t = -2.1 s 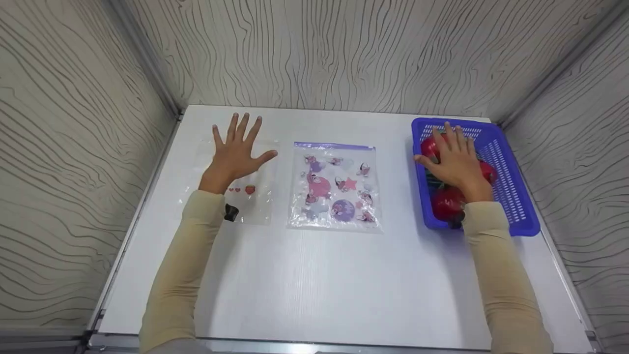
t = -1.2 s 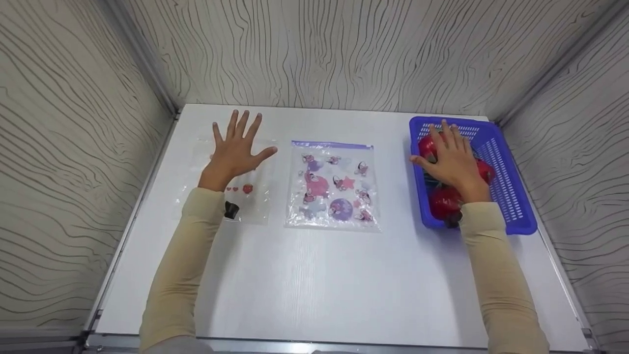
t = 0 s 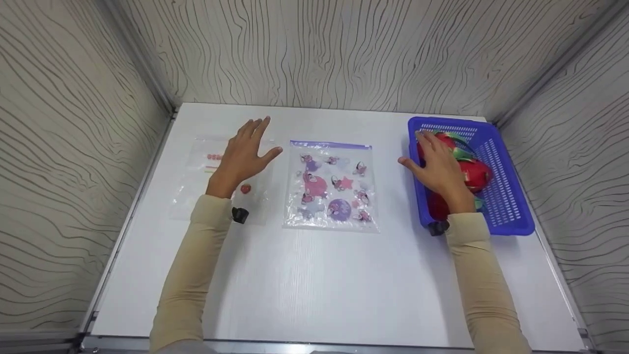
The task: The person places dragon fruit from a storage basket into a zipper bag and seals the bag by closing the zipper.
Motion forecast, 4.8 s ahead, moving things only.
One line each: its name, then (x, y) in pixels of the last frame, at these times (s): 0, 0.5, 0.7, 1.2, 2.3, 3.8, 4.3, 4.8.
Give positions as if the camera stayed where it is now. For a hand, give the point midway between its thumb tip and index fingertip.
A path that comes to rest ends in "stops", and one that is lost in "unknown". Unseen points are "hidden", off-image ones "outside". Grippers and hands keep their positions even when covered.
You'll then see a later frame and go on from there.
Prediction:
left hand: (282, 142) (283, 147) (284, 149) (290, 158) (297, 171) (299, 183) stops
right hand: (415, 154) (408, 157) (404, 160) (396, 168) (381, 177) (379, 188) (380, 191) (380, 193)

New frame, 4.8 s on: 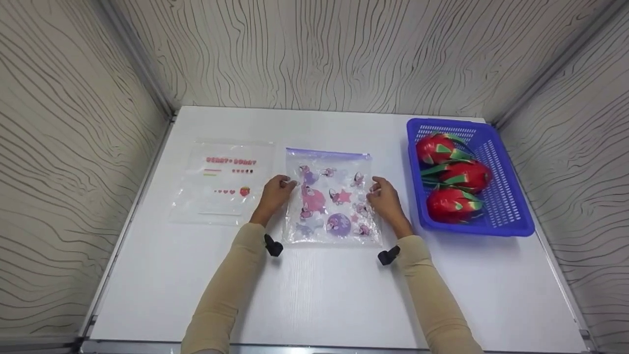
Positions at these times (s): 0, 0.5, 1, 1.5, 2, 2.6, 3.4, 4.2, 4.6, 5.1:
clear zipper bag with purple zipper and cartoon prints: (330, 197) (327, 192) (326, 187) (329, 183) (329, 178) (326, 173) (324, 170) (322, 171) (317, 172) (316, 175)
left hand: (299, 190) (296, 183) (294, 174) (295, 167) (296, 158) (296, 149) (296, 143) (330, 144) (335, 142) (335, 148)
right hand: (379, 195) (376, 192) (375, 181) (376, 172) (377, 166) (370, 169) (365, 171) (356, 172) (348, 177) (347, 183)

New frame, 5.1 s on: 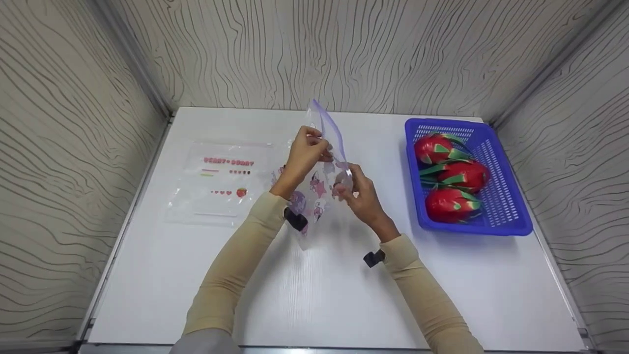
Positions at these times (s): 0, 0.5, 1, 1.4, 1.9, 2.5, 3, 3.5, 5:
left hand: (333, 148) (342, 151) (353, 163) (350, 173) (337, 174) (318, 167) (319, 169) (333, 173) (336, 171)
right hand: (345, 183) (358, 170) (357, 168) (360, 178) (367, 180) (375, 183) (370, 182) (364, 181) (395, 153)

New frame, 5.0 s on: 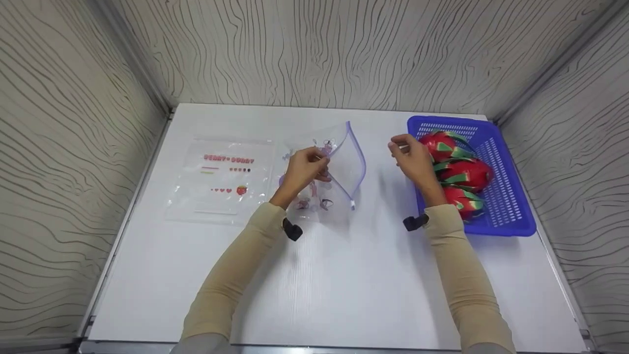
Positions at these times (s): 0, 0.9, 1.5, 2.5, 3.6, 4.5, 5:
right hand: (397, 151) (435, 142) (456, 141) (457, 150) stops

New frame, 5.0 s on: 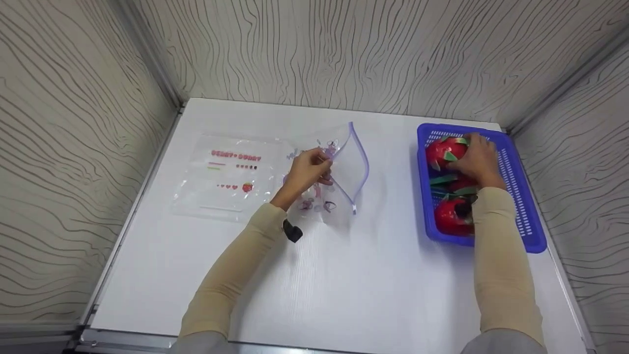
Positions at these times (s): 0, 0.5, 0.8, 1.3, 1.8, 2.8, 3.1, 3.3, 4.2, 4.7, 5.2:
red dragon fruit with green scales: (452, 153) (452, 152) (452, 155) (452, 155) (451, 156) (451, 156) (451, 156) (450, 154) (452, 147) (452, 142) (451, 140)
right hand: (464, 159) (465, 158) (474, 148) (463, 155) (454, 160) (456, 162) (456, 162) (458, 160) (462, 155) (462, 150) (460, 148)

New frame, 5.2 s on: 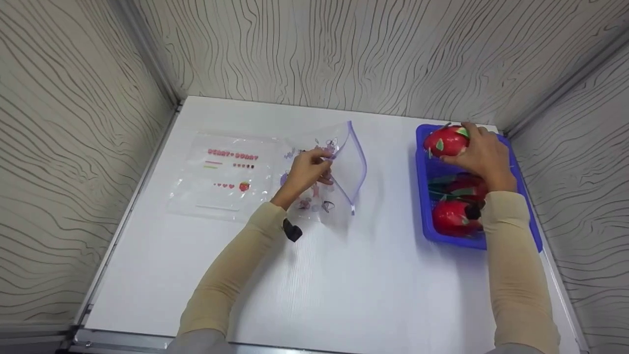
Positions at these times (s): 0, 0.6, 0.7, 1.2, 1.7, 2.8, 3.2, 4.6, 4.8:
red dragon fruit with green scales: (449, 142) (447, 139) (444, 138) (434, 136) (423, 137) (399, 146) (391, 150) (364, 167) (363, 168)
right hand: (458, 150) (454, 148) (453, 148) (443, 145) (432, 145) (407, 155) (399, 160) (372, 175) (369, 177)

